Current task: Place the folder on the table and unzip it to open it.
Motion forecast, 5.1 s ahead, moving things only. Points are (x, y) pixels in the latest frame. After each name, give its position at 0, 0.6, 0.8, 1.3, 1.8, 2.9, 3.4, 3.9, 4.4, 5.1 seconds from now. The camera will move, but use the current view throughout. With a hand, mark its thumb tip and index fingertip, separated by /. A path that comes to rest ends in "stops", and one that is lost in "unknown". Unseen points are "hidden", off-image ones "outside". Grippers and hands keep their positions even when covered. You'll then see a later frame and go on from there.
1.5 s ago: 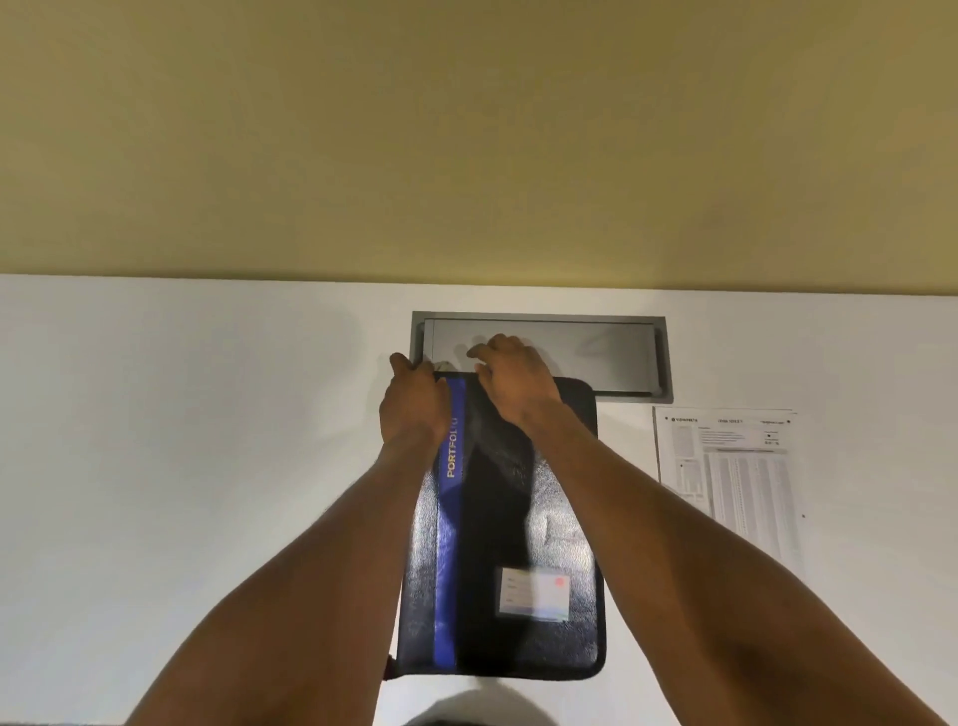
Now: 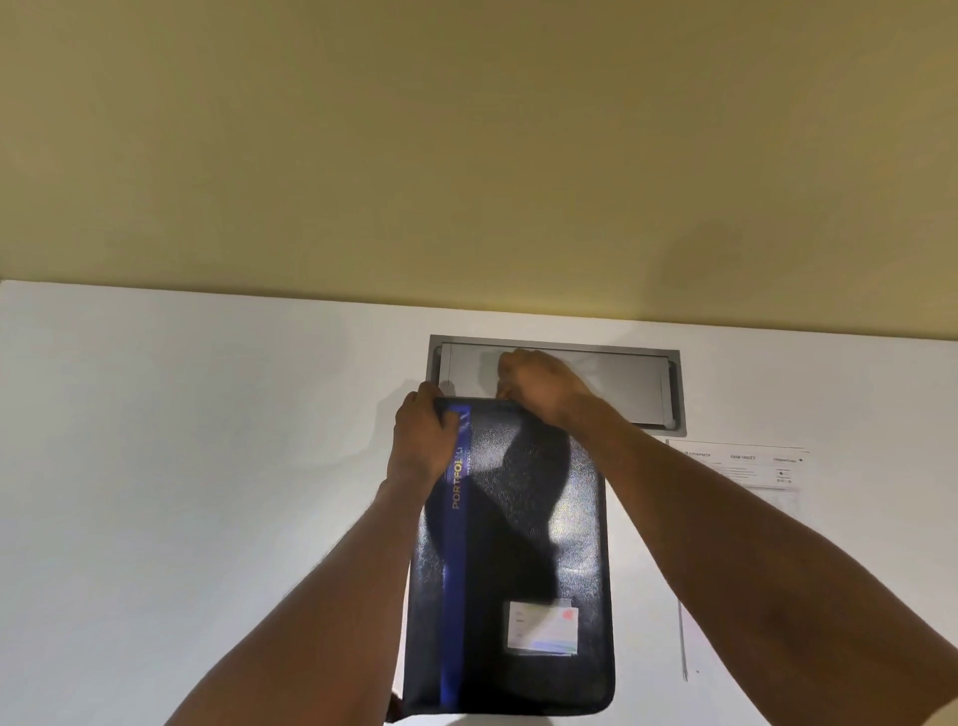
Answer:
black zippered portfolio folder with blue stripe: (512, 551) (509, 552) (509, 553) (504, 563) (501, 546) (500, 535) (503, 536) (503, 535) (493, 543) (464, 560)
left hand: (445, 412)/(442, 402) (459, 413)/(446, 405) (457, 412)/(444, 402) (455, 425)/(440, 407) outside/(530, 619) outside/(520, 619) outside/(522, 618) outside/(521, 628) outside/(512, 664) outside
right hand: (502, 394)/(508, 390) (612, 422)/(614, 428) (621, 455)/(617, 456) (620, 563)/(610, 556) (629, 553)/(626, 561) outside outside outside outside outside/(553, 659)

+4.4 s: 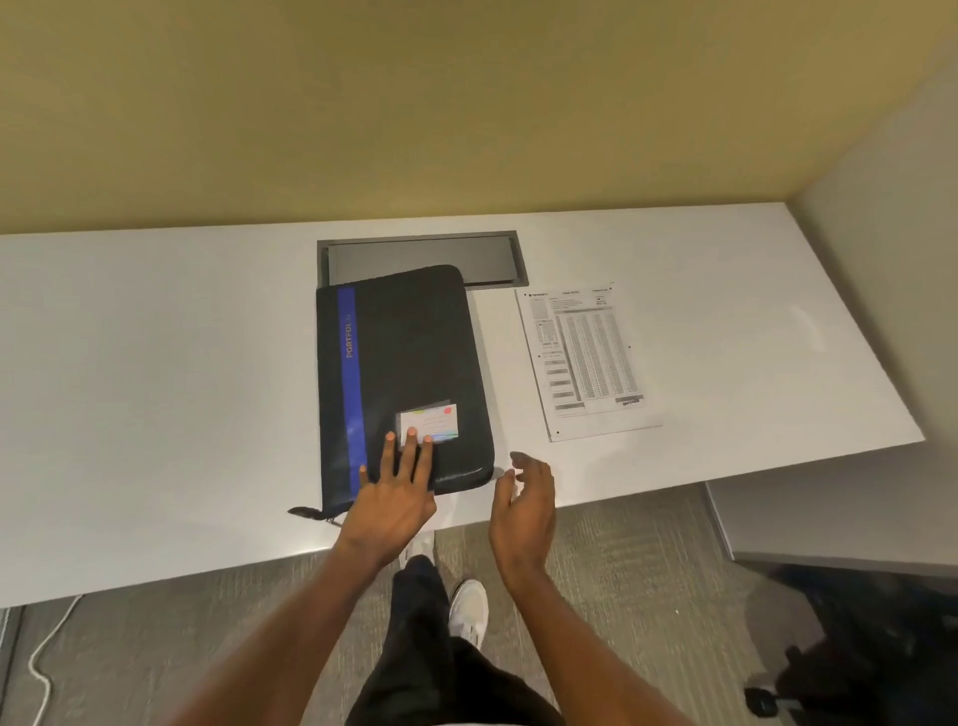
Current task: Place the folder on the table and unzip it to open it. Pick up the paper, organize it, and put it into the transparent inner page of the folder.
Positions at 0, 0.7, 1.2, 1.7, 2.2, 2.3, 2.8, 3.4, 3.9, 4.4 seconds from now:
black zippered portfolio folder with blue stripe: (401, 386) (376, 391) (315, 403) stops
left hand: (427, 491)/(420, 438) (308, 495)/(328, 483) (224, 522)/(171, 542) (223, 526)/(210, 513) (256, 456)/(204, 440) (287, 424)/(252, 393) (480, 375)/(463, 345) (575, 363)/(562, 341) (576, 353)/(539, 347) (557, 351)/(564, 356)
right hand: (510, 470)/(514, 453) (463, 486)/(453, 433) (466, 487)/(452, 434) (471, 487)/(453, 434) (464, 447)/(465, 406) (469, 426)/(476, 388) (567, 371)/(585, 350) (647, 358)/(659, 350) (644, 365)/(650, 358) (647, 365)/(652, 357)

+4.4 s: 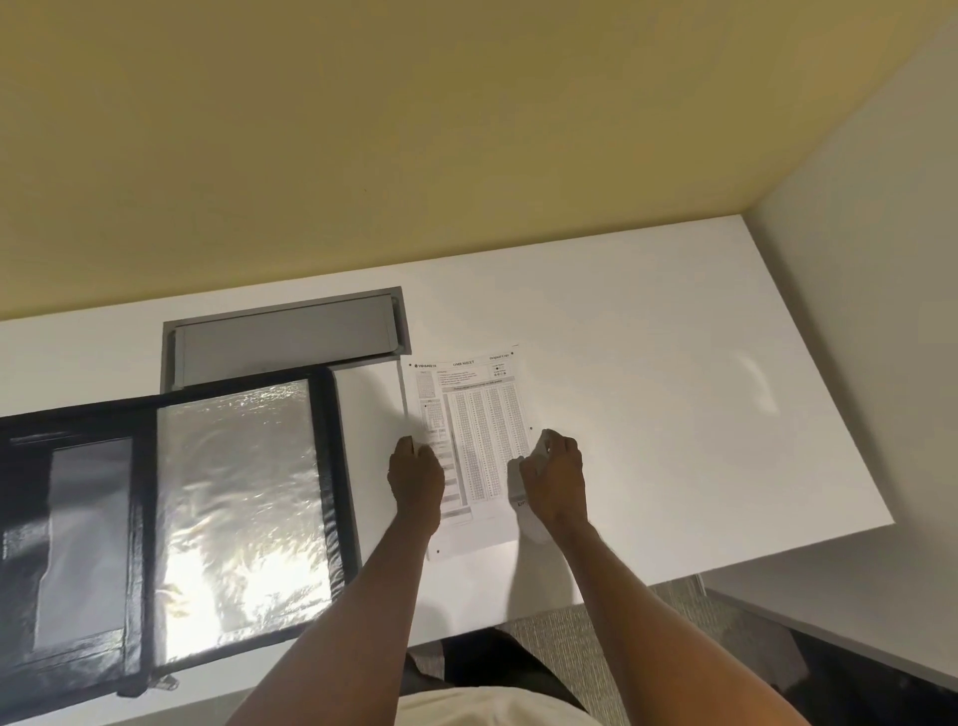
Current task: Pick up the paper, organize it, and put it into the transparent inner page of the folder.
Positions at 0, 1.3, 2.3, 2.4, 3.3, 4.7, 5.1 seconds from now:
stack of printed paper sheets: (474, 449) (454, 419) (431, 436) (432, 448) (367, 423) (179, 322) (158, 322)
left hand: (421, 453)/(430, 457) (409, 428)/(408, 401) (398, 460)/(398, 432) (386, 463)/(388, 441) (173, 421)/(188, 405) (202, 429)/(207, 413) (225, 410)/(234, 398)
right hand: (529, 462)/(538, 448) (495, 426)/(491, 414) (470, 438)/(465, 417) (468, 440)/(463, 422) (385, 412)/(382, 405) (191, 294)/(199, 296) (165, 299)/(176, 291)

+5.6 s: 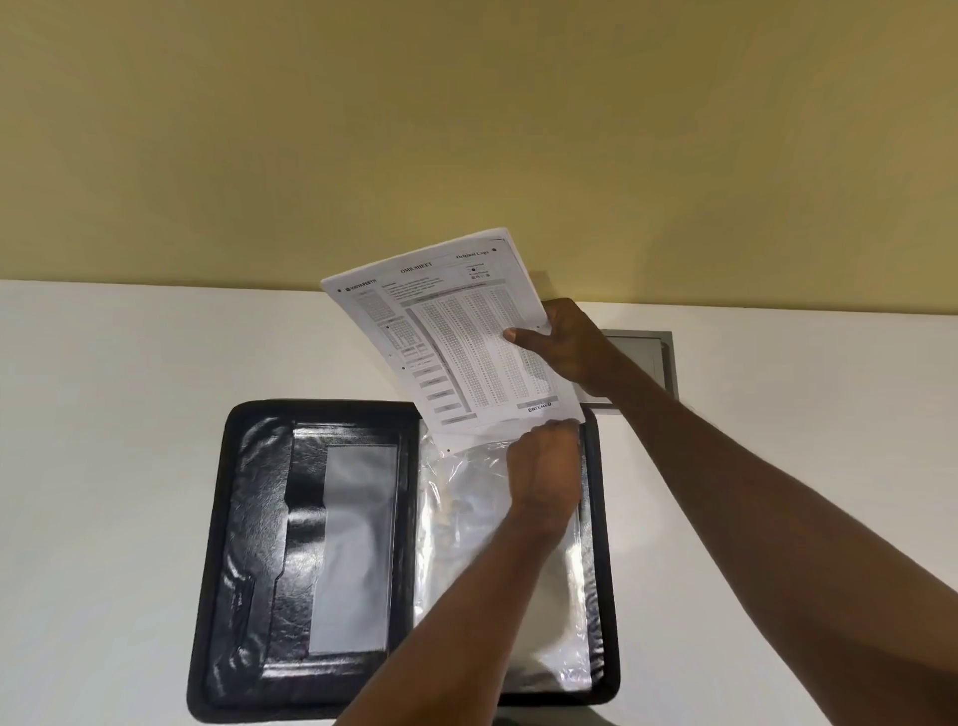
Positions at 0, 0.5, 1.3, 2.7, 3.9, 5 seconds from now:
black zippered portfolio folder with blue stripe: (404, 551) (410, 551) (412, 543) stops
stack of printed paper sheets: (463, 344) (458, 342) (456, 353) (486, 402) (493, 467) (500, 547)
left hand: (573, 467)/(576, 467) (568, 440)/(576, 437) (563, 422)/(568, 431) (563, 428)/(578, 421) (557, 434)/(565, 428) (564, 444)/(573, 422)
right hand: (509, 332)/(501, 317) (499, 331)/(495, 312) (495, 334)/(493, 323) (526, 386)/(522, 374) (563, 400)/(564, 393) (537, 369)/(531, 403)

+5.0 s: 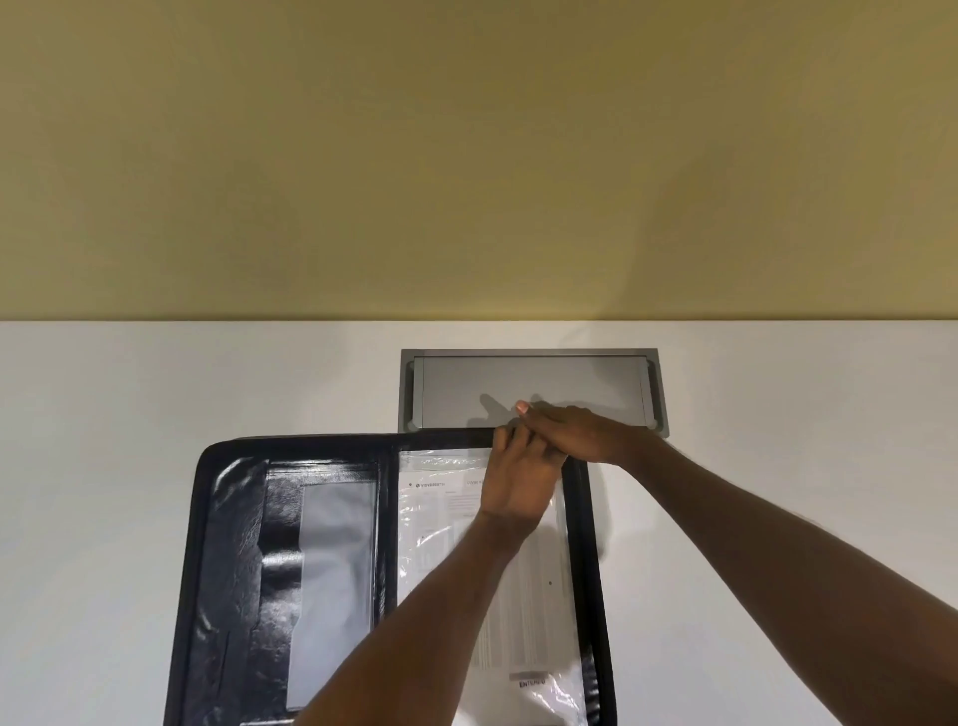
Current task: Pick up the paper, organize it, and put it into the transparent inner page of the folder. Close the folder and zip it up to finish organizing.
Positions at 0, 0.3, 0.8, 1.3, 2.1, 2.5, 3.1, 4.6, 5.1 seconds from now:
black zippered portfolio folder with blue stripe: (389, 587) (392, 587) (391, 595) (390, 593) (387, 611) (388, 609) (474, 607) (681, 712) (707, 667)
stack of printed paper sheets: (488, 584) (487, 593) (487, 598) (487, 598) (487, 598) (484, 599) (570, 592) (698, 679) (727, 566)
left hand: (550, 472)/(559, 448) (464, 463)/(474, 442) (436, 468)/(436, 455) (429, 458)/(430, 453) (283, 488)/(268, 463) (228, 546)/(193, 546) (293, 530)/(271, 528) (559, 527)/(545, 565) (729, 588)/(697, 520)
right hand: (516, 399)/(514, 431) (529, 452)/(547, 457) (550, 459)/(551, 458) (548, 464)/(543, 450) (564, 532)/(606, 514) (552, 590)/(602, 582) (638, 587)/(683, 573) outside/(664, 656) (747, 681)/(753, 623)

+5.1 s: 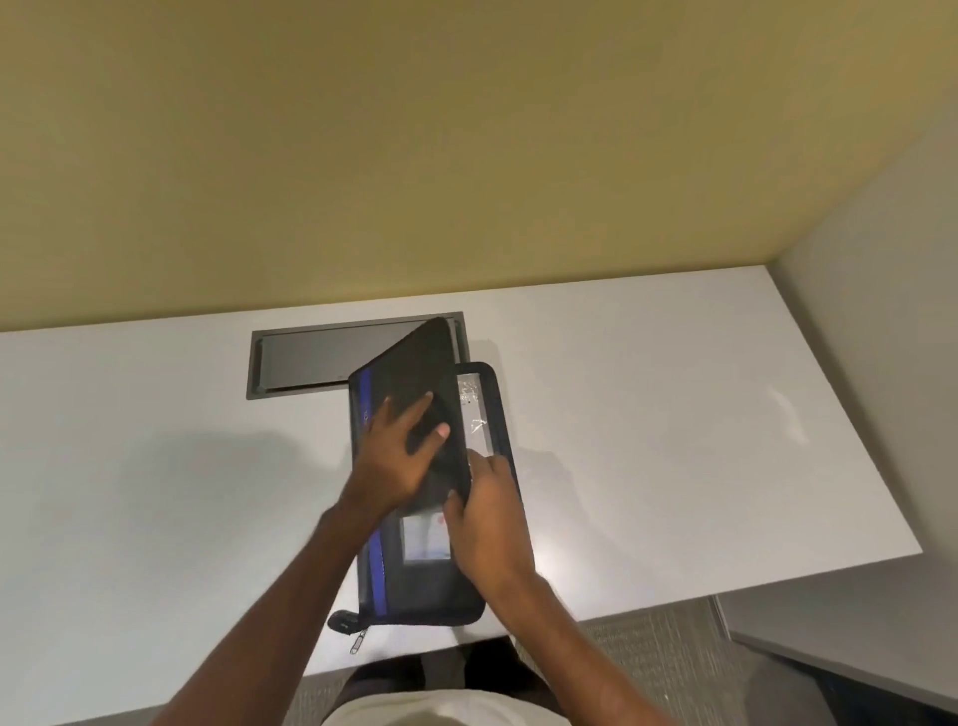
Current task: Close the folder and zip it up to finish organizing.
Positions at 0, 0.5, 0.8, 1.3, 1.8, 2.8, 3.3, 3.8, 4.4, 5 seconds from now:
left hand: (442, 429)/(429, 393) (485, 515)/(447, 454) (475, 518)/(446, 466) (379, 589)/(367, 552) (358, 638)/(364, 624) (358, 636)/(354, 653) (350, 626)/(351, 638) (427, 623)/(420, 550) (502, 598)/(495, 513) (497, 604)/(491, 528)
right hand: (452, 487)/(459, 449) (496, 493)/(512, 465) (493, 520)/(509, 485) (456, 573)/(463, 553) (388, 645)/(388, 630) (379, 640)/(379, 644) (465, 614)/(468, 617) (518, 604)/(517, 610) (527, 599)/(525, 603) (543, 509)/(542, 501)

